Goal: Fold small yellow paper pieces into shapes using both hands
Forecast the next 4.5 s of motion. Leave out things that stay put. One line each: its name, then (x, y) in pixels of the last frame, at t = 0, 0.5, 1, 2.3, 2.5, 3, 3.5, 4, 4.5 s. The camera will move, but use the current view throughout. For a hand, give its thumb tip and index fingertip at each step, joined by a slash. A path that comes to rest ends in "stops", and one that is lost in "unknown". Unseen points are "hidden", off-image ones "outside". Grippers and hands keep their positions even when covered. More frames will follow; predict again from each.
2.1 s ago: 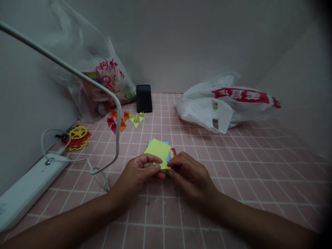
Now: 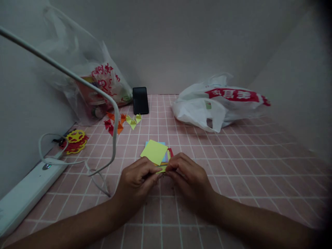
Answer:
small folded yellow paper: (162, 169) (164, 169) (163, 170) (163, 178) (163, 175) (165, 170) (163, 168) stops
left hand: (161, 171)/(166, 174) (160, 171)/(165, 173) (160, 170)/(163, 170) (162, 173)/(158, 181) (159, 165)/(157, 175) (162, 173)/(164, 169) (159, 162)/(161, 162) (162, 168)/(162, 165) (162, 169)/(162, 164)
right hand: (170, 169)/(169, 176) (169, 169)/(166, 169) (168, 169)/(169, 174) (164, 174)/(169, 182) (164, 169)/(172, 177) (167, 160)/(169, 170) (164, 169)/(165, 167) (166, 164)/(167, 170) (163, 170)/(167, 171)

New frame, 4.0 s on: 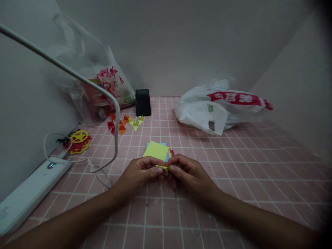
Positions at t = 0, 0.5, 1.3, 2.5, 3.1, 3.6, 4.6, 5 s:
small folded yellow paper: (163, 168) (164, 169) (163, 174) (164, 178) (164, 174) (165, 176) stops
left hand: (164, 170)/(165, 166) (164, 170)/(165, 165) (165, 170)/(162, 172) (164, 169)/(163, 177) (165, 168)/(163, 173) (167, 171)/(165, 171) (164, 169)/(166, 175) (166, 170)/(164, 175)
right hand: (168, 166)/(169, 171) (166, 171)/(169, 172) (166, 173)/(168, 174) (170, 176)/(161, 175) (171, 165)/(168, 171) (168, 170)/(169, 174) (166, 171)/(170, 177) (168, 169)/(171, 178)

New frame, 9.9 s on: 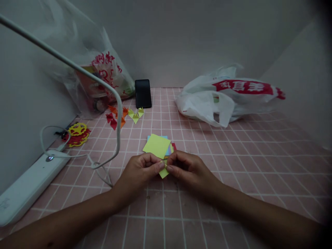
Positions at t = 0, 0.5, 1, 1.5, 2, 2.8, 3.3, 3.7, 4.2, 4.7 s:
small folded yellow paper: (163, 171) (164, 170) (165, 167) (164, 164) (165, 164) (166, 164) (163, 165) stops
left hand: (168, 164)/(164, 168) (166, 162)/(164, 168) (167, 161)/(163, 166) (166, 160)/(164, 165) (168, 163)/(168, 167) (169, 166)/(170, 167) (170, 167)/(168, 164) (168, 167)/(167, 162) stops
right hand: (167, 167)/(170, 170) (168, 167)/(171, 170) (171, 162)/(171, 167) (171, 166)/(166, 170) (171, 167)/(163, 168) (171, 167)/(164, 170) (172, 166)/(164, 166) (172, 167)/(162, 166) (173, 165)/(164, 165) (172, 166)/(166, 167)

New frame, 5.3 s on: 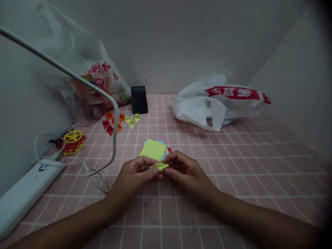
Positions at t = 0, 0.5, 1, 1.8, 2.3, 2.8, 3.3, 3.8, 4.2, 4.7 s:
left hand: (163, 169)/(159, 166) (163, 172)/(160, 167) (164, 173)/(161, 170) (161, 169)/(158, 167) (162, 171)/(159, 169) (160, 169)/(155, 167) (163, 175)/(161, 174) (162, 171)/(159, 170) (162, 171)/(164, 167) (163, 174)/(163, 167)
right hand: (163, 170)/(165, 166) (164, 170)/(166, 168) (163, 172)/(166, 170) (164, 173)/(167, 167) (164, 174)/(166, 168) (166, 170)/(168, 162) (164, 178)/(164, 168) (163, 170)/(167, 167) (163, 167)/(168, 167) (164, 169)/(168, 172)

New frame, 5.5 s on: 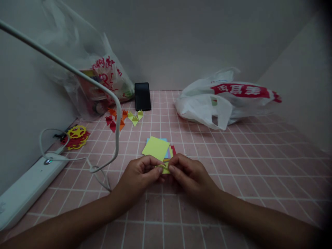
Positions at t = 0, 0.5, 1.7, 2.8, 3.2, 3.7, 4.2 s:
left hand: (166, 169)/(165, 169) (165, 166)/(165, 167) (163, 164)/(164, 161) (166, 169)/(164, 172) (164, 169)/(165, 169) (163, 170)/(165, 172) (163, 171)/(165, 173)
right hand: (168, 169)/(170, 176) (166, 169)/(169, 173) (167, 169)/(168, 165) (167, 170)/(169, 174) (167, 172)/(168, 178) (167, 173)/(168, 179) (167, 174)/(167, 180)

